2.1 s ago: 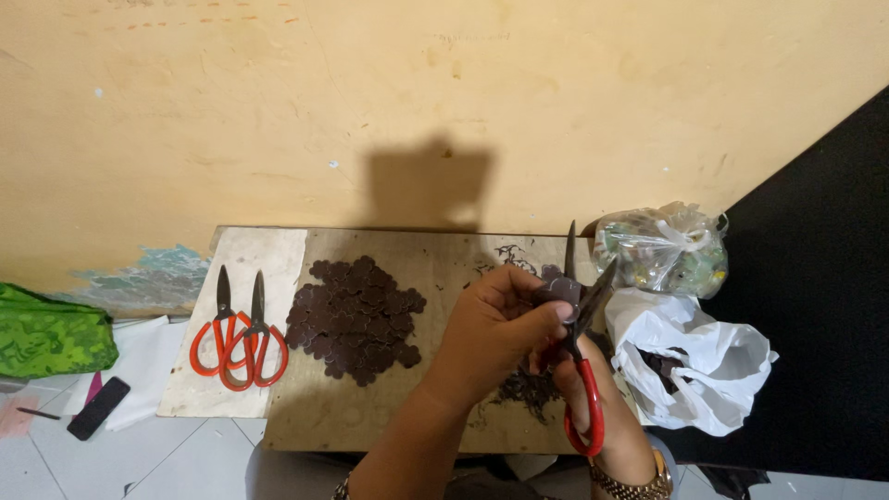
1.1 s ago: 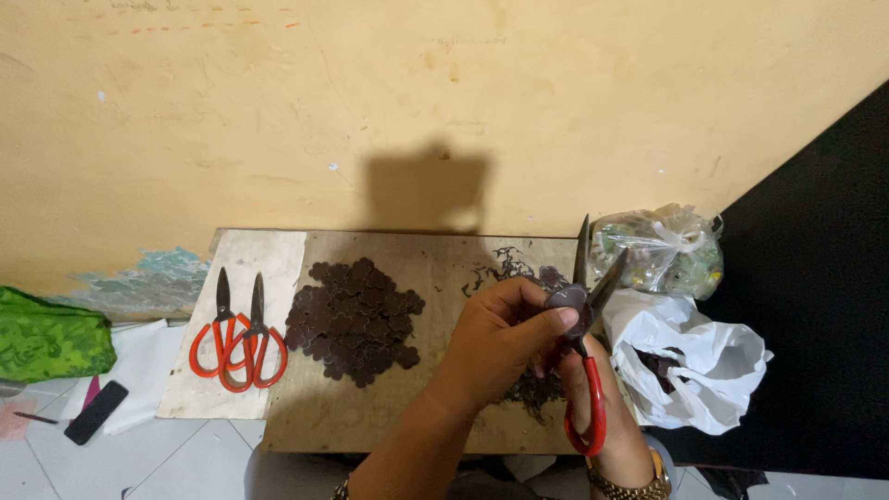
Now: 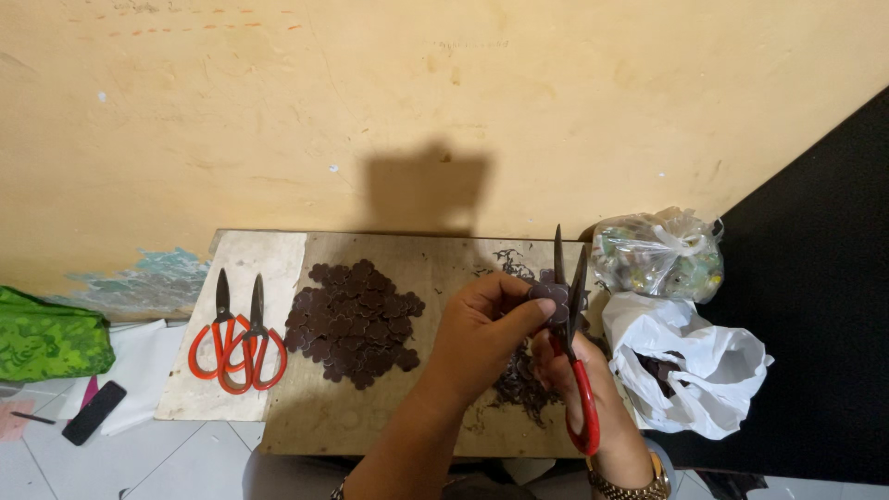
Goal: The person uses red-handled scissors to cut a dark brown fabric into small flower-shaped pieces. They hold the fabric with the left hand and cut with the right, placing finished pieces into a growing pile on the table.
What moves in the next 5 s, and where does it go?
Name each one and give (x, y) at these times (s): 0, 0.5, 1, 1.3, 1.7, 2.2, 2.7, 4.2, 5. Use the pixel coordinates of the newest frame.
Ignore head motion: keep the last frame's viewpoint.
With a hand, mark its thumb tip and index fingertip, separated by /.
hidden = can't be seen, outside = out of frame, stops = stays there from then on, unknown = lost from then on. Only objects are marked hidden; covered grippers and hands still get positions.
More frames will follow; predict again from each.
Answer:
small dark brown fabric piece: (550, 300) (548, 300) (539, 293) (533, 291) (531, 288) (522, 284) (540, 287) stops
left hand: (543, 307)/(539, 303) (542, 305)/(540, 304) (536, 295)/(532, 293) (534, 293)/(530, 290) (534, 289)/(529, 288) (530, 285)/(521, 286) (537, 299)/(538, 300) (539, 296)/(539, 299) (545, 293)/(543, 300)
right hand: (561, 359)/(538, 359) (556, 351)/(537, 358) (544, 351)/(535, 358) (541, 348)/(529, 355) (539, 348)/(531, 359) (531, 355)/(526, 362) (549, 358)/(532, 368) (540, 362)/(528, 365) (550, 360)/(530, 366)

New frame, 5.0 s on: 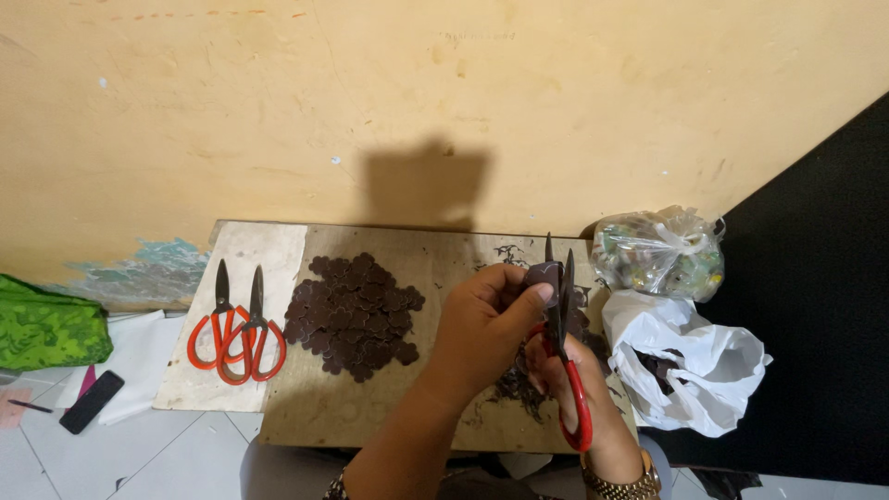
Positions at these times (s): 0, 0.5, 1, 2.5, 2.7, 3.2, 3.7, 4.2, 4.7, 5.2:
small dark brown fabric piece: (543, 281) (549, 290) (549, 291) (552, 304) (558, 304) (560, 317) (560, 315) (550, 309) (528, 301) (528, 299)
left hand: (546, 289)/(544, 296) (549, 299)/(545, 308) (547, 298)/(545, 304) (555, 312)/(548, 315) (556, 312)/(551, 311) (558, 325)/(550, 326) (560, 321)/(549, 325) (549, 314)/(544, 312) (537, 307)/(535, 295) (533, 304)/(535, 301)
right hand: (550, 357)/(529, 362) (558, 366)/(530, 362) (556, 362)/(533, 371) (558, 372)/(529, 362) (555, 369)/(530, 362) (559, 369)/(529, 351) (566, 366)/(529, 350) (560, 360)/(537, 370) (548, 354)/(540, 362) (537, 372)/(523, 363)

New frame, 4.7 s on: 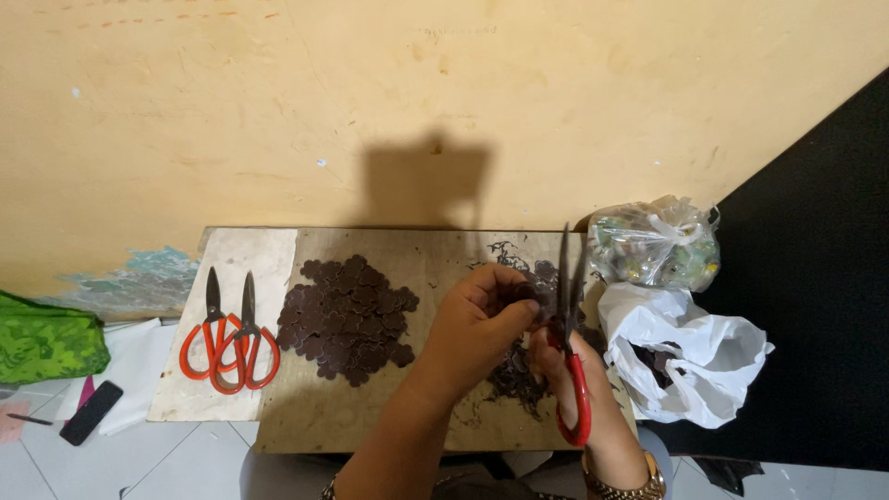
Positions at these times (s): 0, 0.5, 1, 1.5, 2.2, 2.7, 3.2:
small dark brown fabric piece: (522, 299) (522, 296) (531, 298) (537, 288) (534, 283) (538, 285) (542, 282)
right hand: (545, 351)/(538, 359) (534, 370)/(520, 360) (548, 368)/(534, 373) (553, 358)/(535, 363) (541, 365)/(525, 363) (544, 367)/(526, 362) (546, 354)/(522, 354)

